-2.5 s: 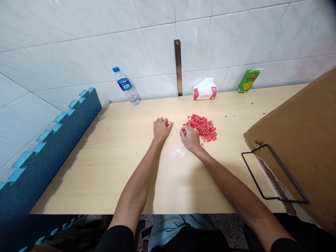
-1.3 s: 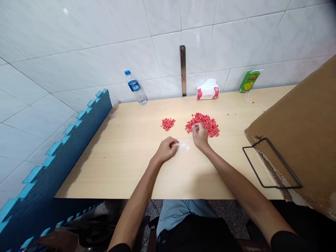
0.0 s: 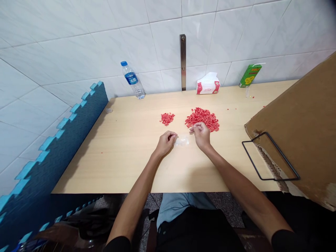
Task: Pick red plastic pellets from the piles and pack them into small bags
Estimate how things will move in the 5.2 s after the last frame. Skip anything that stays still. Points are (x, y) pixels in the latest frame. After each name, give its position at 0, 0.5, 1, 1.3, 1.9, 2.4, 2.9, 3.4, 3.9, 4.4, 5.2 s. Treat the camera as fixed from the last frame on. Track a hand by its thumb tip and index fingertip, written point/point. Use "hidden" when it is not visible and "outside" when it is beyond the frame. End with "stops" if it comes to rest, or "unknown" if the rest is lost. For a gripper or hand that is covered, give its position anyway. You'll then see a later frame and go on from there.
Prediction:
red plastic pellet: (191, 129) (179, 135) (178, 134) (179, 134) (178, 136) (180, 134) (180, 134) (180, 134) (181, 134) (181, 134) (174, 129)
left hand: (174, 136)/(176, 137) (178, 136)/(178, 137) (178, 134)/(178, 134) (177, 135)/(179, 133) (176, 134)/(176, 134) (178, 134)/(179, 136) (180, 136)/(180, 133) (180, 136)/(181, 134) (180, 136)/(181, 134) (180, 136)/(182, 135) (173, 129)/(174, 128)
right hand: (194, 127)/(194, 127) (182, 139)/(179, 136) (181, 140)/(176, 136) (182, 141)/(176, 137) (182, 136)/(181, 135) (181, 134)/(181, 135) (181, 134)/(182, 135) (181, 134)/(182, 135) (181, 134)/(182, 135) (181, 133)/(183, 135) (188, 130)/(189, 128)

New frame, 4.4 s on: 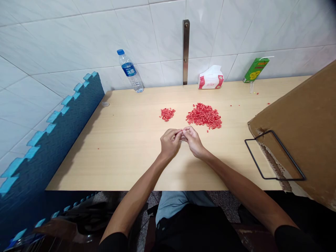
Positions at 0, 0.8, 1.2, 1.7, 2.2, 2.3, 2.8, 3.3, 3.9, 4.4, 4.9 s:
red plastic pellet: (182, 130) (175, 125) hidden hidden hidden hidden hidden hidden hidden hidden hidden
red plastic pellet: hidden hidden hidden hidden (188, 117) (190, 116) (194, 115) (195, 115) (199, 118) stops
left hand: (181, 132)/(183, 131) (174, 126)/(175, 125) (164, 113)/(165, 113) (165, 117)/(166, 116) (179, 131)/(183, 129) (179, 130)/(183, 128) (183, 128)/(179, 123) (180, 125)/(179, 126) (181, 129)/(182, 129) stops
right hand: (183, 130)/(184, 132) (190, 126)/(190, 125) (189, 124)/(189, 122) (186, 120)/(186, 120) (189, 117)/(188, 118) (191, 117)/(189, 117) (194, 115)/(193, 117) (196, 115)/(194, 116) (199, 117)/(199, 119) stops

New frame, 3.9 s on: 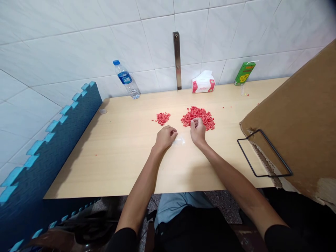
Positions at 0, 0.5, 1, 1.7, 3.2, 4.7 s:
red plastic pellet: (192, 121) (191, 121) (192, 121) (191, 121) (183, 127) (181, 129)
right hand: (193, 120)/(192, 122) (192, 120)/(192, 122) (192, 120)/(192, 122) (192, 120)/(192, 122) (187, 122)/(187, 123) (182, 127)/(183, 130)

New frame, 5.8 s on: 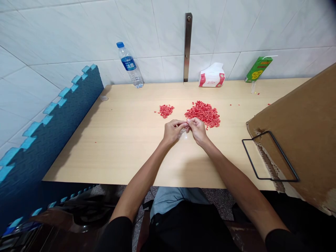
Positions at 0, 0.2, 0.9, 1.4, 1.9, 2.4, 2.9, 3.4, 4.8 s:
left hand: (187, 124)/(187, 123) (187, 124)/(187, 123) (187, 124)/(187, 124) (187, 124)/(186, 124) (187, 124)/(187, 124) (174, 118)/(172, 112) (174, 121)/(175, 121) (180, 131)/(183, 129) (184, 130)/(183, 130)
right hand: (188, 120)/(188, 124) (188, 120)/(188, 124) (188, 120)/(188, 125) (187, 120)/(188, 125) (187, 120)/(188, 125) (196, 118)/(195, 120) (189, 122)/(190, 122) (189, 122)/(190, 123) (185, 130)/(183, 128)

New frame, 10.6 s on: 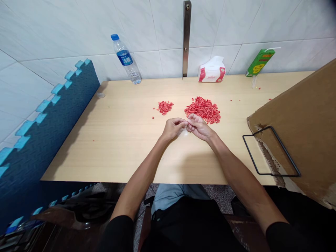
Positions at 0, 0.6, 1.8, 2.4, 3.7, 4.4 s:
left hand: (189, 123)/(188, 125) (189, 123)/(188, 124) (186, 121)/(186, 121) (172, 117)/(173, 117) (182, 126)/(183, 127) (183, 124)/(184, 126)
right hand: (188, 121)/(190, 120) (188, 121)/(190, 120) (190, 116)/(191, 118) (188, 118)/(187, 115) (189, 124)/(186, 123) (186, 126)/(185, 125)

